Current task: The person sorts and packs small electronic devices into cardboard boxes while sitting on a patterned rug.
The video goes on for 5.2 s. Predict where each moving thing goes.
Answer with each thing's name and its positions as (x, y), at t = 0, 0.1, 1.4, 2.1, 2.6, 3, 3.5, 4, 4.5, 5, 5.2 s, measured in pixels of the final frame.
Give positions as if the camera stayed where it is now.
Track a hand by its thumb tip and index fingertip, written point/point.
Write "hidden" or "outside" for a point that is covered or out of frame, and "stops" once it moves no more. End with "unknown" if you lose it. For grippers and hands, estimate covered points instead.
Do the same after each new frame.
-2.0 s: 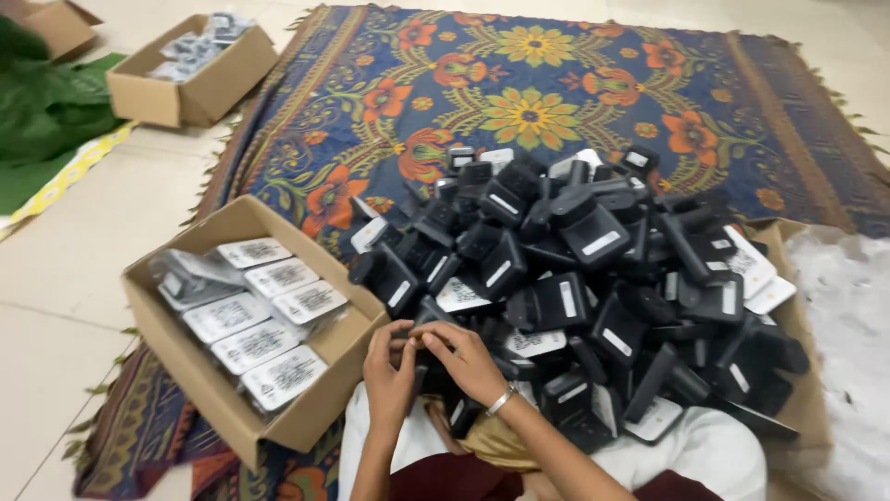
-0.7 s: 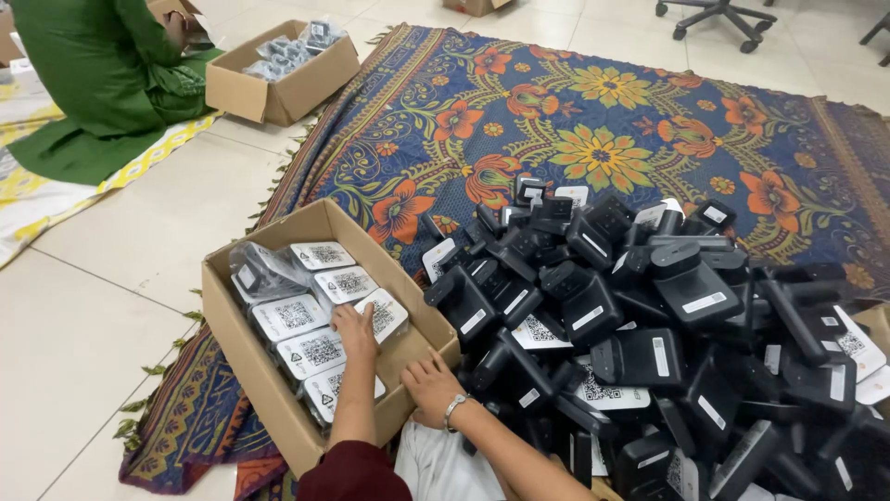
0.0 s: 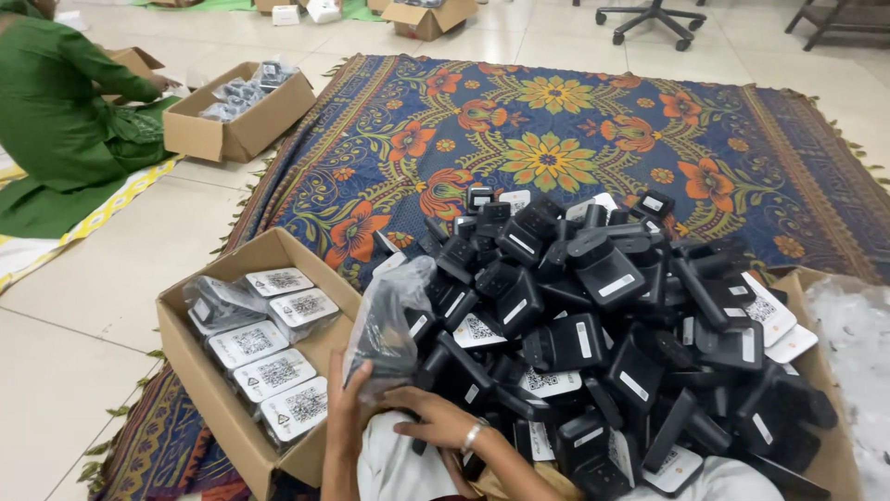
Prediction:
black QR-code speaker device: (385, 342) (404, 355) (691, 461) (599, 426) (551, 372) (500, 362) (549, 377) stops
clear plastic bag: (388, 323) (409, 340) (777, 469) (599, 406) (360, 356) (395, 344) (532, 349) (704, 414) (801, 445) hidden hidden
left hand: (367, 367)/(359, 343) (383, 378)/(383, 356) (689, 400)/(716, 421) (510, 356)/(518, 382) (324, 388)/(331, 377) (363, 376)/(371, 366) (511, 367)/(520, 359) (685, 410)/(697, 377) (771, 451)/(785, 426) (775, 463)/(781, 439) (763, 450)/(771, 430)
right hand: (397, 433)/(382, 407) (434, 422)/(422, 401) outside (701, 436)/(697, 427) (596, 378)/(584, 380) (524, 364)/(533, 368) (595, 373)/(606, 346) (718, 427)/(737, 376) (785, 475)/(810, 447) (789, 421)/(787, 396) (785, 422)/(778, 416)

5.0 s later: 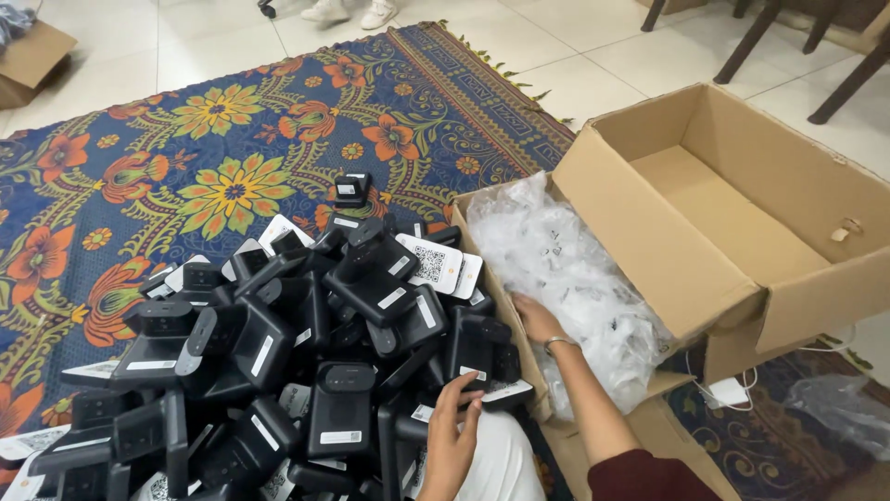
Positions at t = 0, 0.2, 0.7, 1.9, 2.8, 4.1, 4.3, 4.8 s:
left hand: (478, 400)/(475, 374) (467, 396)/(466, 372) (421, 408)/(423, 379) outside outside outside outside outside
right hand: (518, 311)/(508, 293) (523, 309)/(521, 304) (503, 314)/(510, 289) outside outside (368, 456)/(362, 430) outside/(306, 489) (340, 468)/(347, 451)

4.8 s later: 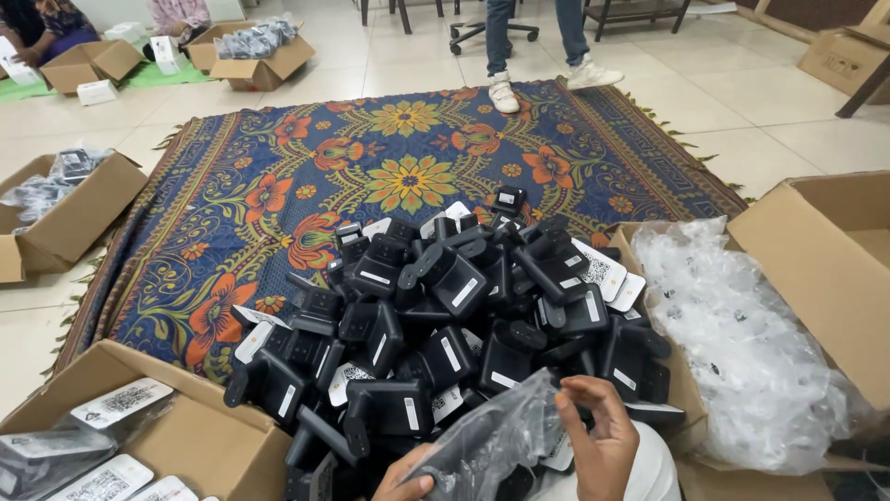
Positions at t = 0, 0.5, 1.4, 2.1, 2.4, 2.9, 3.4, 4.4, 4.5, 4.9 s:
black QR-code speaker device: (480, 456) (458, 439) (471, 426) (443, 396) (405, 348) (340, 362) (325, 388) stops
clear plastic bag: (489, 443) (465, 426) (468, 425) (291, 398) (226, 407) (197, 444) (402, 355) (586, 297) (612, 294) (652, 309)
right hand: (557, 397)/(564, 387) (506, 442)/(514, 406) (538, 403)/(528, 401) (484, 387)/(481, 404) (436, 352)/(444, 374) (357, 360)/(386, 372) (452, 322)/(439, 309) (579, 342)/(574, 299) (619, 326)/(611, 295) (655, 316)/(652, 297)

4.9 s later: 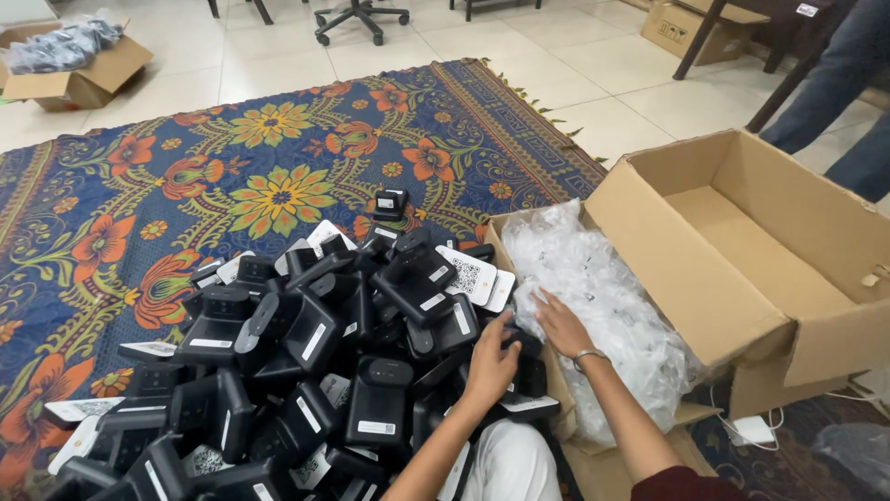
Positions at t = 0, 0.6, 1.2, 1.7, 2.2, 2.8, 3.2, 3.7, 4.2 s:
left hand: (517, 345)/(508, 312) (519, 354)/(519, 325) (488, 376)/(492, 350) (374, 433)/(376, 402) outside outside outside outside outside
right hand: (536, 314)/(532, 293) (551, 328)/(545, 328) (565, 335)/(555, 315) (429, 386)/(414, 369) outside outside outside outside outside/(317, 476)

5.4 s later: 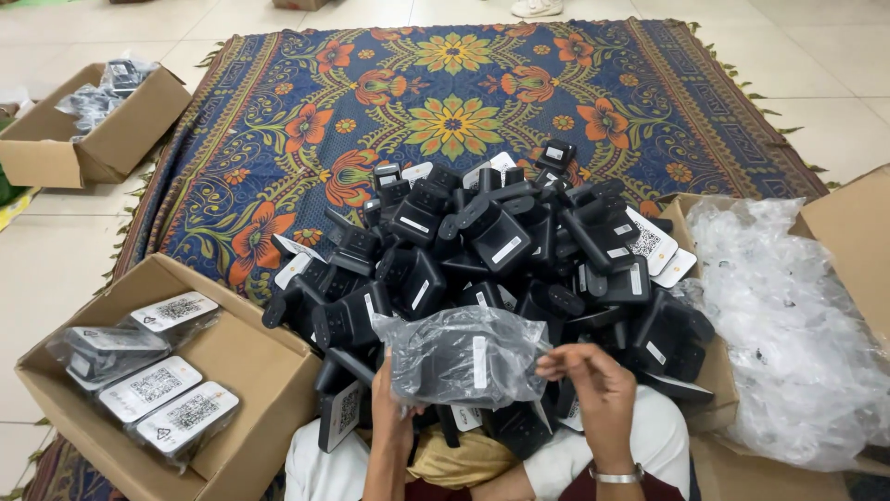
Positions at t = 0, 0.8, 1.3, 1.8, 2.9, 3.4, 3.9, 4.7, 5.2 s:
black QR-code speaker device: (459, 362) (477, 375) (465, 278) stops
clear plastic bag: (462, 358) (369, 375) (305, 346) (428, 339) hidden hidden hidden hidden hidden
left hand: (387, 351)/(417, 364) (317, 365)/(341, 365) (286, 379)/(298, 360) (376, 350)/(388, 332) (659, 384)/(660, 364) (665, 399)/(666, 385) (654, 390)/(653, 370) (523, 350)/(523, 328) (243, 387)/(237, 371)
right hand: (574, 349)/(558, 344) (523, 353)/(517, 351) (497, 277)/(489, 290) (535, 310)/(548, 292) (681, 326)/(685, 322) (659, 338)/(660, 337) (682, 342)/(676, 337) (543, 341)/(535, 327) (257, 419)/(244, 401)

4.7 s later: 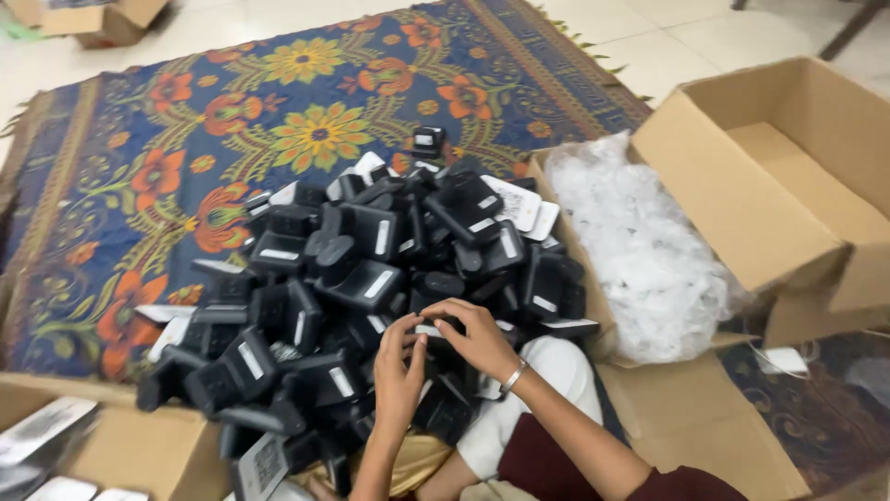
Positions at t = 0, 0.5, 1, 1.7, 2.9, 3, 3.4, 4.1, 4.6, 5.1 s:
black QR-code speaker device: (118, 495) (118, 495) outside outside (348, 421) (357, 422) (401, 415) (404, 408) (533, 299) (525, 216)
clear plastic bag: (118, 497) (118, 497) outside outside (368, 418) (374, 419) (398, 415) (392, 404) (342, 353) (426, 350)
left hand: (422, 337)/(417, 317) (145, 475)/(131, 462) outside outside (340, 463)/(339, 395) (341, 465)/(350, 400) (389, 459)/(398, 395) (336, 399)/(356, 390) (261, 385)/(287, 372) (373, 371)/(382, 354)
right hand: (437, 323)/(427, 312) outside/(143, 491) outside outside (428, 390)/(410, 392) (426, 400)/(411, 386) (441, 413)/(435, 378) (447, 392)/(442, 359) (564, 316)/(563, 302) (532, 257)/(532, 233)

